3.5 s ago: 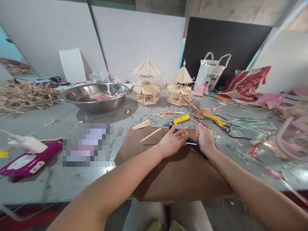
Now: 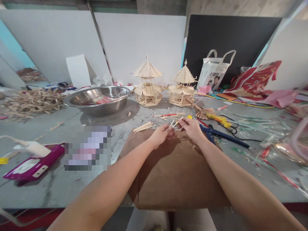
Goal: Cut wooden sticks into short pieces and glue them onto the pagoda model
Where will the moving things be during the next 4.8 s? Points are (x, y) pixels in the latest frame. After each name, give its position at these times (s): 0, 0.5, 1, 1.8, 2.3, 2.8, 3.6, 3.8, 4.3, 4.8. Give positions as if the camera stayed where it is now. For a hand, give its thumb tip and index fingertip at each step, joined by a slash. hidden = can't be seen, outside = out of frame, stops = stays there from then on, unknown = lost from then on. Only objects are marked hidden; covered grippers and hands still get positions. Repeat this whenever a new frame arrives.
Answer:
small bunch of short wooden sticks: (171, 126) (172, 131) stops
left hand: (173, 127)/(174, 132) (175, 133)/(175, 137) (175, 134)/(173, 137) (174, 133)/(172, 139) (174, 136)/(171, 141) (174, 135)/(172, 141) (174, 132)/(174, 137) (174, 132)/(173, 137) stops
right hand: (179, 121)/(177, 121) (172, 128)/(172, 130) (172, 129)/(171, 133) (180, 112)/(179, 113) (181, 116)/(179, 115) (180, 114)/(178, 114) (175, 133)/(172, 133) (176, 134)/(173, 131) (175, 136)/(173, 132) (176, 135)/(174, 133)

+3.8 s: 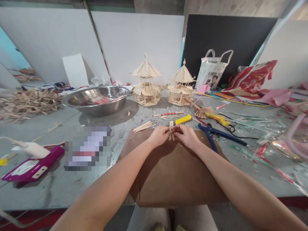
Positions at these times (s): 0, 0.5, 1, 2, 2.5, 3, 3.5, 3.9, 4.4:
small bunch of short wooden sticks: (171, 130) (172, 130) (172, 129) (148, 124) hidden hidden hidden hidden hidden
short wooden stick: hidden hidden hidden hidden (152, 117) (175, 128) (173, 126) (169, 130) (168, 129)
left hand: (173, 131)/(172, 137) (173, 132)/(172, 137) (174, 133)/(172, 137) (143, 126)/(143, 127) (148, 122)/(149, 124) (173, 133)/(171, 137) (172, 131)/(172, 133) (171, 130)/(170, 135) (170, 129)/(170, 136)
right hand: (175, 133)/(172, 130) (175, 135)/(173, 132) (176, 135)/(173, 132) (173, 136)/(171, 137) (174, 136)/(171, 137) (177, 135)/(172, 135) (179, 114)/(177, 115) (172, 116)/(170, 116) (172, 109)/(171, 109)

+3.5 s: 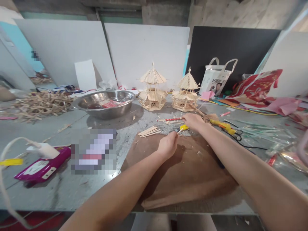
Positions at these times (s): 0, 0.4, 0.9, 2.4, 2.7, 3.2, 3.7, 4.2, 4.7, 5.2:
short wooden stick: (179, 132) (174, 135) (174, 134) (178, 132) (179, 136) (180, 137) (180, 135) (177, 135) (155, 123) (147, 125)
clear and red chopstick wrapper: (172, 119) (170, 120) (174, 114) (191, 122) (193, 129) (193, 133) (194, 128) (193, 133) (167, 123) (162, 125)
left hand: (178, 137)/(177, 139) (177, 136)/(176, 141) (176, 134)/(175, 141) (181, 132)/(179, 139) (181, 136)/(179, 142) (183, 136)/(180, 145) (183, 134)/(181, 143) (181, 135)/(176, 142) (158, 123)/(160, 129) (155, 124)/(155, 123)
right hand: (184, 120)/(183, 121) (177, 121)/(175, 121) (178, 115)/(176, 114) (183, 130)/(183, 132) (200, 122)/(196, 127) (196, 124)/(192, 127) (187, 129)/(185, 133) (212, 122)/(209, 124) (227, 124)/(225, 124) (221, 124)/(219, 124)

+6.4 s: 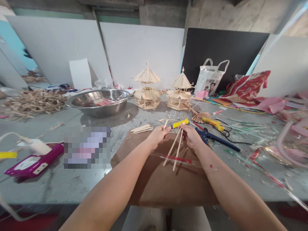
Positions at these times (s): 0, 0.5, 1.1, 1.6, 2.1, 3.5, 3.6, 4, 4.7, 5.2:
short wooden stick: (165, 126) (180, 147) (171, 134) (172, 139) (172, 138) hidden hidden hidden hidden hidden
long wooden chopstick: (172, 147) (180, 141) (177, 136) (180, 130) (176, 123) (169, 120) (166, 121) (165, 121) (167, 120) (168, 120)
long wooden chopstick: (178, 150) (187, 145) (189, 145) (189, 143) (186, 148) (183, 133) (181, 135) (182, 135) (176, 178) (170, 156)
clear and red chopstick wrapper: (182, 160) (174, 172) (174, 172) (174, 172) (174, 172) (183, 172) (186, 169) (187, 167) (193, 203) (186, 201)
left hand: (172, 126)/(171, 132) (186, 153)/(182, 160) (177, 136)/(175, 140) (179, 137)/(177, 142) (178, 136)/(178, 136) (170, 132)/(171, 132) stops
right hand: (180, 124)/(179, 128) (188, 119)/(186, 125) (189, 120)/(188, 124) (189, 119)/(186, 118) (182, 125)/(176, 124) (205, 114)/(198, 125) (196, 116)/(192, 126) (197, 117)/(194, 126) (164, 154)/(171, 164) (173, 130)/(176, 143)

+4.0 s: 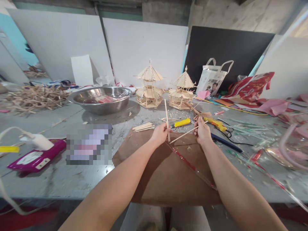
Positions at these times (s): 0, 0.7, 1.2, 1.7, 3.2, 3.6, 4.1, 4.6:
long wooden chopstick: (167, 120) (169, 118) (170, 119) (170, 120) (174, 120) stops
long wooden chopstick: (185, 134) (182, 176) (175, 154) (175, 165) (178, 121) (165, 130) stops
clear and red chopstick wrapper: (190, 166) (196, 202) (190, 200) hidden hidden hidden hidden hidden
left hand: (171, 129)/(170, 129) (172, 130)/(171, 130) (172, 130)/(171, 131) (172, 130)/(172, 131) (175, 132)/(174, 137) stops
right hand: (200, 116)/(196, 126) (167, 152)/(173, 163) (176, 129)/(178, 142) (173, 140)/(175, 150) (177, 134)/(181, 139) (176, 136)/(180, 139) (176, 135)/(180, 138) (178, 133)/(181, 136)

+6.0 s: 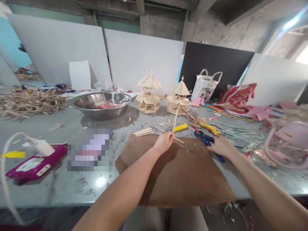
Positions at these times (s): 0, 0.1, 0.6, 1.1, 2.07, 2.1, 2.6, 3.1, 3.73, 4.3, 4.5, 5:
blue-handled cutters: (207, 140) (207, 137) (201, 137) (197, 137) (187, 130) (187, 130) (192, 128) (194, 128) (186, 134) (184, 135) stops
long wooden chopstick: (175, 121) (175, 121) (176, 121) (177, 123) (168, 121) (169, 121) (178, 119) (192, 125) (178, 122) (183, 124) (183, 125) (180, 125)
left hand: (174, 136)/(174, 140) (174, 136)/(174, 140) (174, 136)/(174, 140) (174, 136)/(174, 140) (174, 132)/(175, 138) (174, 132)/(175, 137) (181, 133)/(180, 138) (186, 140)/(186, 141) (166, 134)/(167, 132) (168, 136)/(171, 132) (168, 136)/(171, 132) (170, 136)/(168, 139)
right hand: (207, 145)/(209, 140) (207, 144)/(208, 139) (200, 143)/(198, 138) (198, 146)/(191, 142) (188, 131)/(184, 133) (189, 131)/(184, 133) (192, 131)/(189, 129) (186, 132)/(186, 132) (186, 142)/(187, 129) (184, 143)/(184, 132) (185, 143)/(185, 133) (185, 144)/(184, 139)

